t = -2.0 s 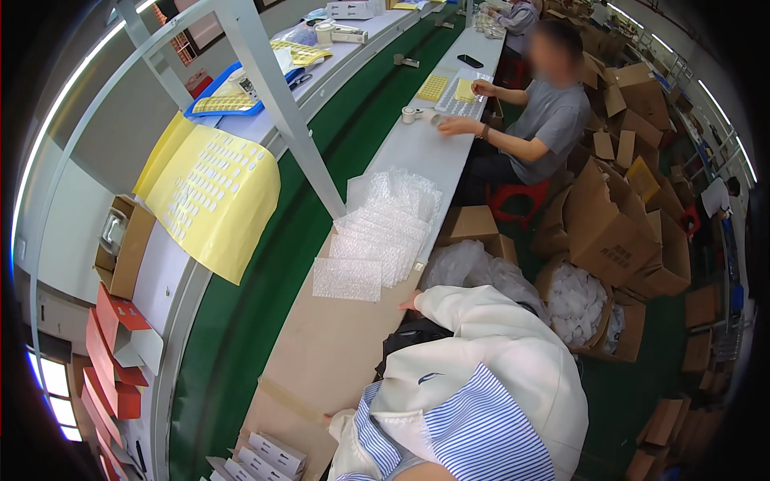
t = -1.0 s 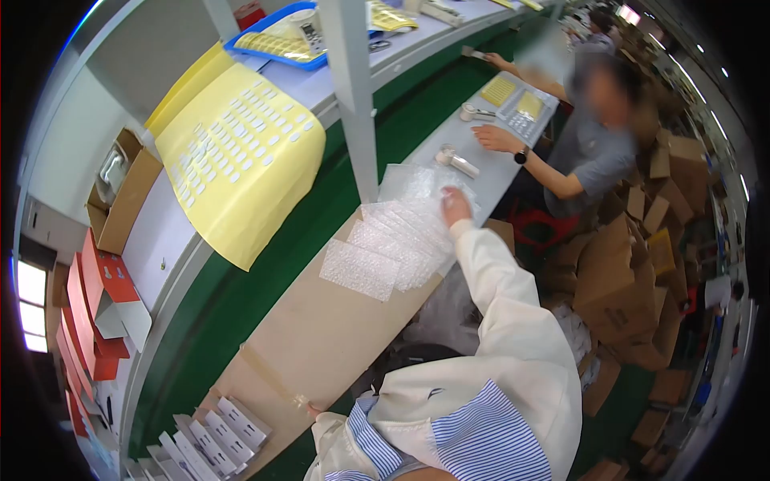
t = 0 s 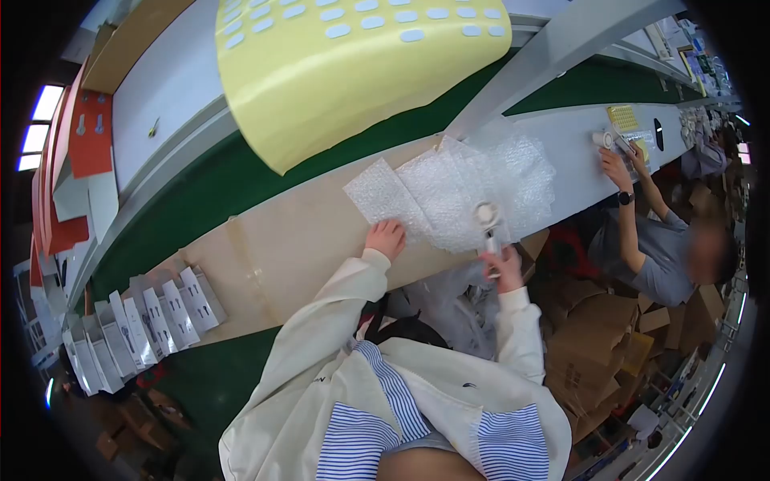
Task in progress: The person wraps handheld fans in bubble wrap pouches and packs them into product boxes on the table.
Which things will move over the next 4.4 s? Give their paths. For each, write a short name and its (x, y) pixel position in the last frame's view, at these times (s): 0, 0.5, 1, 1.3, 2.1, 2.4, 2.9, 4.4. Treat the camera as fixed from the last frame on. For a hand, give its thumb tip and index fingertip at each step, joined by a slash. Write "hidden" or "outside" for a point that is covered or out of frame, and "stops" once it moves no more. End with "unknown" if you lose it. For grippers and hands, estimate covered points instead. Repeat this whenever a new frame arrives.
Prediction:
white handheld fan: (490, 230) (367, 258) (369, 262) (366, 271) (326, 297) (288, 341) (207, 322) (265, 318)
bubble wrap pouch: (385, 201) (328, 232) (326, 246) (316, 256) (332, 293) (307, 318) (230, 294) (297, 292)
left hand: (403, 239)/(400, 231) (345, 245)/(343, 245) (370, 274)/(364, 267) (352, 273)/(346, 243) (333, 293)/(327, 258) (301, 319)/(302, 293) (209, 340)/(182, 317) (246, 287)/(235, 275)
right hand: (487, 250)/(494, 245) (379, 275)/(381, 255) (387, 278)/(383, 256) (385, 279)/(379, 258) (336, 256)/(336, 244) (278, 304)/(274, 293) (215, 317)/(212, 291) (283, 316)/(286, 291)

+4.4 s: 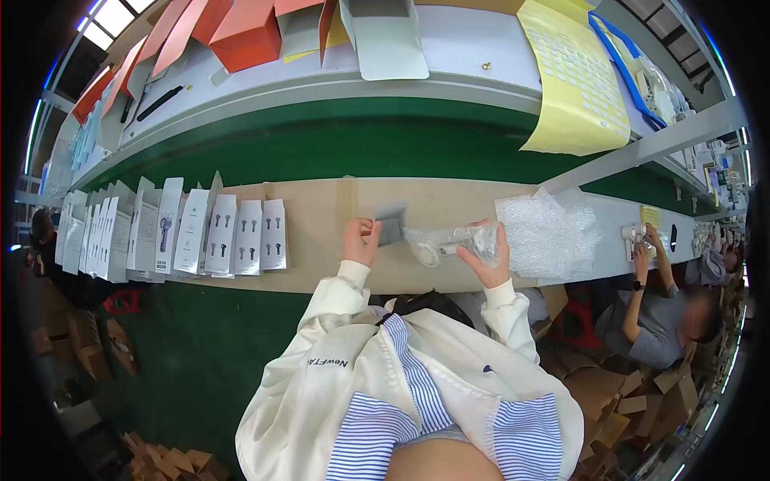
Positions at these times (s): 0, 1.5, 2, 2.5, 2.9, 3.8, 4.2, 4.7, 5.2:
white product box: (389, 225) (377, 97) (668, 291) stops
left hand: (384, 231)/(368, 217) (383, 170)/(361, 149) (360, 140)/(337, 134) (416, 299)/(416, 266) (415, 295)/(411, 266) unknown
right hand: (461, 250)/(479, 228) (409, 256)/(407, 236) (463, 287)/(469, 273) (468, 291)/(470, 264) (472, 287)/(467, 266) unknown

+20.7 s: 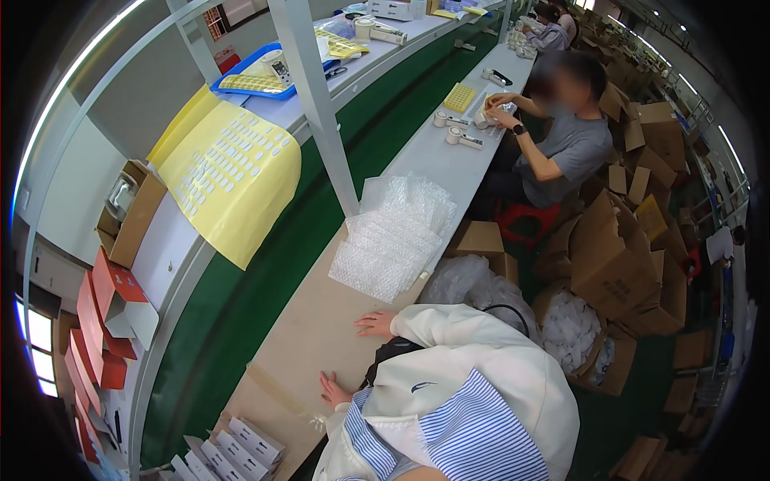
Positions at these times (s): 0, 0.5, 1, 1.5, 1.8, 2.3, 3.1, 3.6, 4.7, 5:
white handheld fan: (462, 138) (462, 138) (462, 138) (462, 138) (462, 138) (462, 138) (462, 138) (462, 138) (453, 175) (451, 174)
bubble wrap pouch: (367, 272) (367, 272) (367, 272) (367, 272) (367, 272) (367, 272) (367, 272) (367, 272) (307, 337) (301, 342)

